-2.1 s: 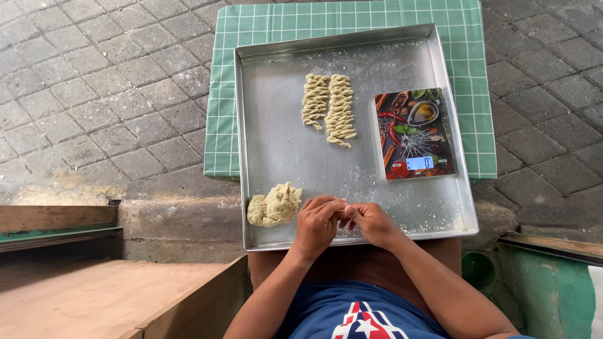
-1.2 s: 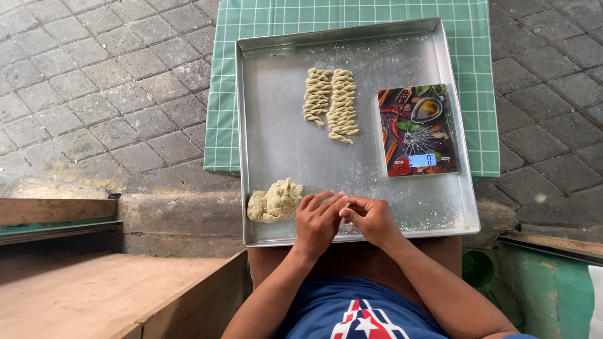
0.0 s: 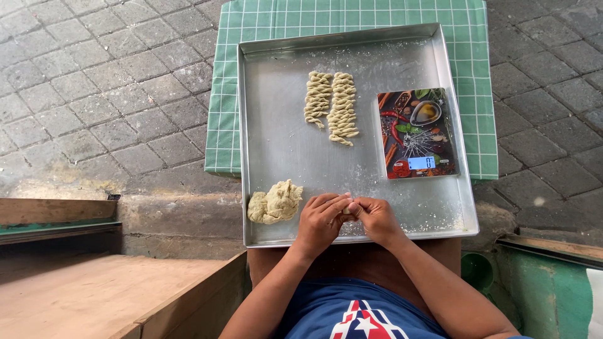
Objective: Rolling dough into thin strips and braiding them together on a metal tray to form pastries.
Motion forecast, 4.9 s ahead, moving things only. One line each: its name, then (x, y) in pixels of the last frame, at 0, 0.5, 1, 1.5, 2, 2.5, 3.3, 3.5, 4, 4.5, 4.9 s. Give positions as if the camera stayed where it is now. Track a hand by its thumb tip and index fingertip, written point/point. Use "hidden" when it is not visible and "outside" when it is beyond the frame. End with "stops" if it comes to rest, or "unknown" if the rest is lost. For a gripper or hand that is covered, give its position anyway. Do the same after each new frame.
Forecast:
left hand: (353, 212)/(351, 200) (345, 205)/(345, 204) (343, 205)/(344, 205) (350, 209)/(346, 204) (355, 213)/(352, 201) (355, 216)/(352, 205) (356, 214)/(352, 198) (348, 208)/(347, 204) stops
right hand: (350, 202)/(351, 216) (341, 208)/(339, 204) (340, 207)/(341, 206) (345, 202)/(342, 218) (347, 204)/(352, 223) (346, 206)/(345, 217) (349, 203)/(350, 220) (345, 201)/(345, 218) (344, 202)/(348, 220) (343, 202)/(343, 219) (345, 203)/(340, 210)

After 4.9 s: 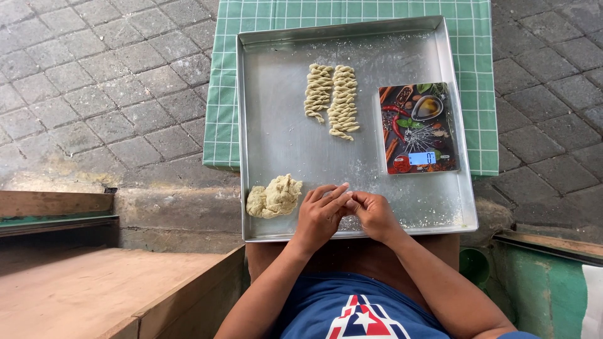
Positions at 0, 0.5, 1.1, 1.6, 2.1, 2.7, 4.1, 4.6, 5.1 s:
left hand: (348, 204)/(351, 195) (347, 202)/(343, 203) (348, 203)/(344, 202) (348, 203)/(348, 203) (344, 199)/(342, 190) (349, 200)/(339, 184) (303, 171)/(316, 122) (350, 205)/(330, 126) (377, 237)/(358, 153)
right hand: (345, 198)/(340, 205) (340, 202)/(338, 204) (341, 201)/(340, 205) (338, 204)/(339, 210) (348, 199)/(336, 200) (351, 192)/(345, 195) (368, 246)/(345, 164) (381, 233)/(358, 153) (384, 225)/(379, 126)

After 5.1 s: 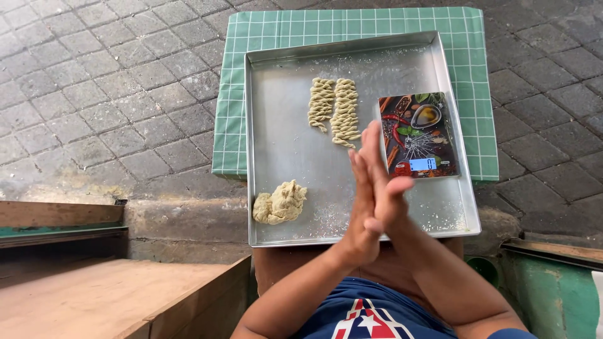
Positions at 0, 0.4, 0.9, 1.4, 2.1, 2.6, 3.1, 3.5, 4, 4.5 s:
small dough strip: hidden hidden hidden hidden hidden hidden hidden (342, 188) (329, 189) (357, 208)
left hand: (375, 230)/(357, 156) (379, 238)/(358, 144) (336, 188)/(329, 134) (377, 234)/(349, 140) (339, 226)/(327, 147) (317, 190)/(315, 119) (342, 220)/(339, 137) (291, 167)/(339, 143) (282, 169)/(334, 136) (341, 224)/(350, 152)
right hand: (383, 221)/(376, 131) (386, 238)/(356, 162) (411, 208)/(374, 134) (409, 210)/(369, 124) (414, 181)/(359, 114) (387, 254)/(327, 176) (400, 188)/(349, 147) (369, 153)/(356, 120) (332, 191)/(331, 169) (357, 247)/(342, 161)

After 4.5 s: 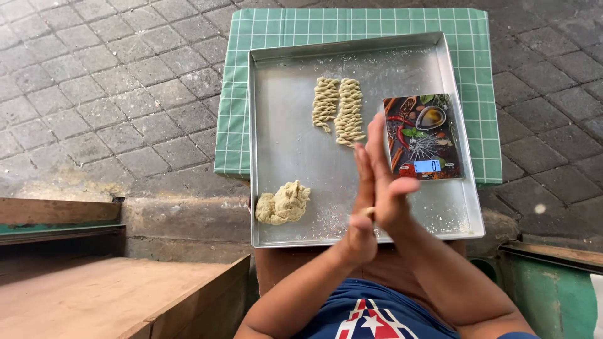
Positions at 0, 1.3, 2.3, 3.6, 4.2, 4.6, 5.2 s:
small dough strip: (370, 211) (362, 217) (378, 209) (344, 180) (347, 175) (348, 180) (350, 170)
left hand: (355, 227)/(362, 153) (317, 189)/(331, 119) (335, 220)/(346, 145) (293, 164)/(327, 148) (352, 202)/(347, 178) (350, 192)/(345, 167) (349, 200)/(349, 171)
right hand: (372, 251)/(355, 162) (399, 260)/(365, 166) (401, 224)/(370, 137) (355, 184)/(356, 177) (358, 200)/(351, 180) (351, 188)/(350, 166) (353, 194)/(354, 170)

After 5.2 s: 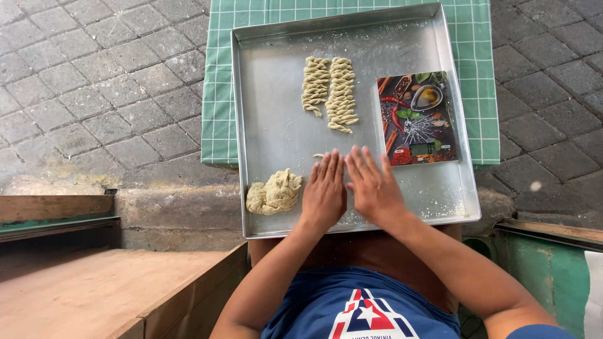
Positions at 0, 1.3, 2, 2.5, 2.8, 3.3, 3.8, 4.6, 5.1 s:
small dough strip: (342, 157) (340, 158) (344, 168) (340, 172) (341, 158) (340, 155) (343, 156) (343, 163) (344, 164)

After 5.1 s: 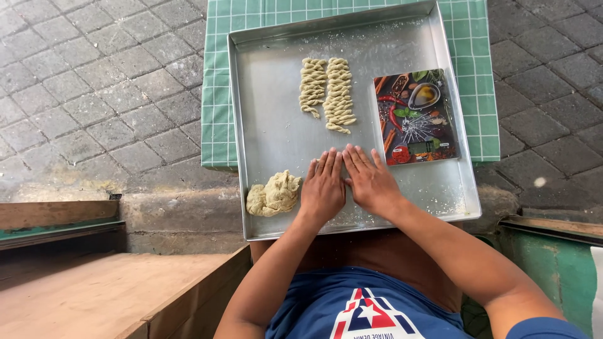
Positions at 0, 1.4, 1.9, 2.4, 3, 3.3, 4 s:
small dough strip: (343, 164) (344, 155) (344, 148) (345, 173) (345, 165) (344, 157) (339, 148)
left hand: (341, 182)/(340, 155) (341, 176)/(337, 148) (341, 169)/(340, 142) (344, 199)/(341, 170) (341, 192)/(341, 164) (340, 180)/(341, 153) (337, 169)/(332, 143)
right hand: (345, 178)/(344, 153) (347, 173)/(351, 148) (347, 167)/(347, 141) (348, 191)/(348, 168) (348, 186)/(348, 162) (349, 182)/(346, 157) (345, 167)/(343, 141)

